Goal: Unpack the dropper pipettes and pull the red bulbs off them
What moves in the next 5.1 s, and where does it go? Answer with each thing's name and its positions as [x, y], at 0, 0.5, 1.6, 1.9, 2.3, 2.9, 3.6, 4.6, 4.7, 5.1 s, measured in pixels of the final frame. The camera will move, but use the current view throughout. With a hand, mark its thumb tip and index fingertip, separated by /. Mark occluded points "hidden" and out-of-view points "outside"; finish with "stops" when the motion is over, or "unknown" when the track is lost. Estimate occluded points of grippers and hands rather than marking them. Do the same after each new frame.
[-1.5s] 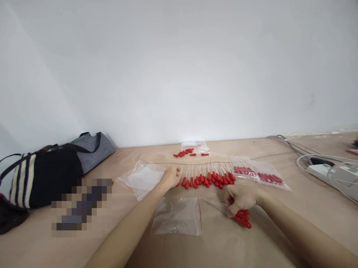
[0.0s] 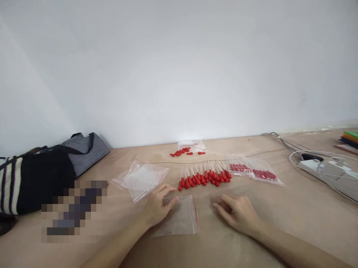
clear zip bag: [176, 217] [172, 215] [143, 177] stops
clear zip bag: [240, 165] [240, 165] [238, 165] [239, 164] [240, 164] [208, 175] [186, 219] [184, 220] [185, 219] [186, 216]
left hand: [176, 197]/[178, 191] [163, 222]/[175, 219] [143, 182]/[146, 172] [147, 185]/[151, 176] [147, 186]/[152, 178] [151, 191]/[157, 178] [190, 230]/[192, 201] [188, 202]/[189, 200] [195, 240]/[198, 207] [195, 231]/[195, 202]
right hand: [217, 204]/[223, 211] [201, 188]/[199, 182] [239, 173]/[236, 166] [239, 170]/[235, 170] [242, 166]/[241, 169] [228, 182]/[225, 184] [205, 201]/[206, 203] [204, 198]/[209, 206] [203, 200]/[207, 208] [199, 199]/[201, 204]

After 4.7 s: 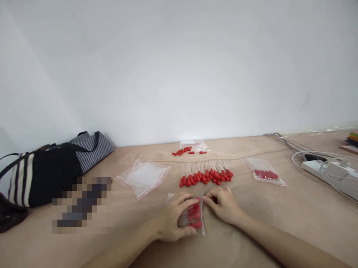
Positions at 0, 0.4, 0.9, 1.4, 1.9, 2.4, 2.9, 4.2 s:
clear zip bag: [186, 215] [187, 212] [183, 219] [181, 222] [180, 223] [180, 223] stops
left hand: [195, 236]/[199, 204] [196, 227]/[197, 199] [192, 202]/[202, 196] [194, 200]/[194, 207] [191, 201]/[195, 207] [191, 201]/[196, 206] [194, 204]/[197, 210] [193, 205]/[195, 212]
right hand: [204, 198]/[208, 206] [200, 197]/[202, 202] [200, 206]/[204, 194] [204, 205]/[201, 207] [201, 210]/[200, 215] [204, 210]/[206, 216] stops

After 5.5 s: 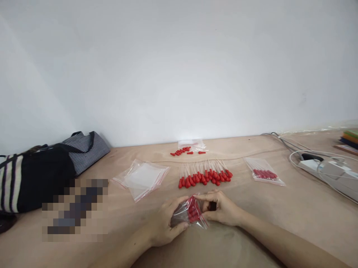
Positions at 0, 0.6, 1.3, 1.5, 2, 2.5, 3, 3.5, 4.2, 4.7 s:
bunch of red-bulb pipettes: hidden [193, 214] [211, 211] [215, 207] [245, 169] [235, 173] stops
bunch of red-bulb pipettes: hidden hidden [188, 206] [187, 206] [187, 206] [188, 207] [188, 206] [188, 208] [191, 211] [194, 211]
right hand: [200, 221]/[192, 202] [198, 220]/[201, 209] [213, 224]/[211, 209] [214, 218]/[217, 216] [241, 170]/[242, 174] [232, 166]/[234, 176] [204, 212]/[200, 214] [200, 212]/[190, 206] [196, 216]/[195, 207] [200, 222]/[197, 214]

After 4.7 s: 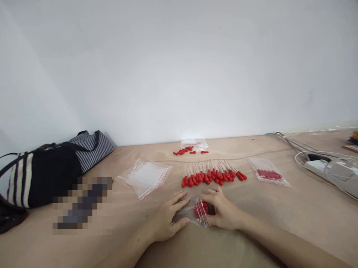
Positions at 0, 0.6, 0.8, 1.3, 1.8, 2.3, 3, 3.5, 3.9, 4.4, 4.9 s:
clear zip bag: [191, 211] [195, 212] [190, 213] [178, 221] [145, 175] [140, 178] stops
bunch of red-bulb pipettes: [197, 210] [217, 207] [220, 206] [239, 214] [231, 198] [213, 171] [216, 173] hidden hidden hidden hidden
left hand: [188, 221]/[191, 199] [186, 218]/[185, 193] [175, 213]/[172, 193] [163, 220]/[164, 194] [137, 174]/[132, 161] [187, 190]/[189, 178] [159, 187]/[158, 181] [159, 188]/[158, 181] [158, 189]/[158, 179] [158, 190]/[160, 183] [158, 189]/[158, 178]
right hand: [203, 221]/[200, 213] [217, 221]/[216, 205] [217, 216]/[219, 209] [245, 221]/[245, 221] [230, 201]/[236, 208] [207, 169]/[210, 170] [222, 165]/[227, 168] [230, 170]/[237, 173] [234, 167]/[240, 173] [262, 170]/[272, 171] [271, 165]/[272, 171]

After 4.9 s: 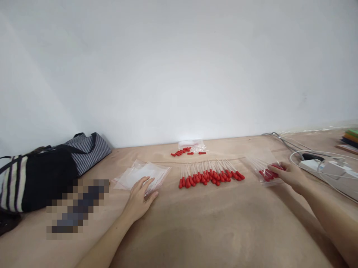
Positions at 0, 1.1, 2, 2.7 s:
clear zip bag: [265, 168] [182, 214] [181, 217] [180, 219]
left hand: [156, 191]/[155, 180] [197, 238]/[199, 203] [200, 203]/[198, 209] [194, 201]/[198, 210]
right hand: [267, 165]/[268, 171] [208, 220]/[205, 219] [203, 216]/[208, 225] [203, 217]/[204, 221]

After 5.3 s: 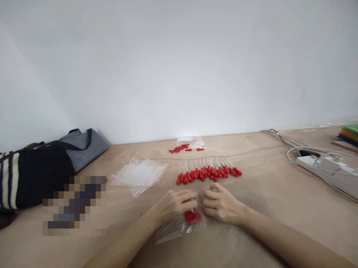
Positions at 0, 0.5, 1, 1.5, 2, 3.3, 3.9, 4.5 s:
clear zip bag: [181, 223] [188, 214] [186, 211] [186, 212] [187, 213] [185, 216] [185, 216] [185, 213]
pair of red-bulb pipettes: hidden hidden [190, 216] [198, 216] [226, 184] [173, 176] stops
left hand: [192, 207]/[194, 206] [185, 234]/[193, 204] [187, 229]/[192, 198] [186, 230]/[191, 200] [184, 230]/[189, 199] [178, 169]/[175, 169] [172, 181]/[172, 180] [185, 221]/[192, 201]

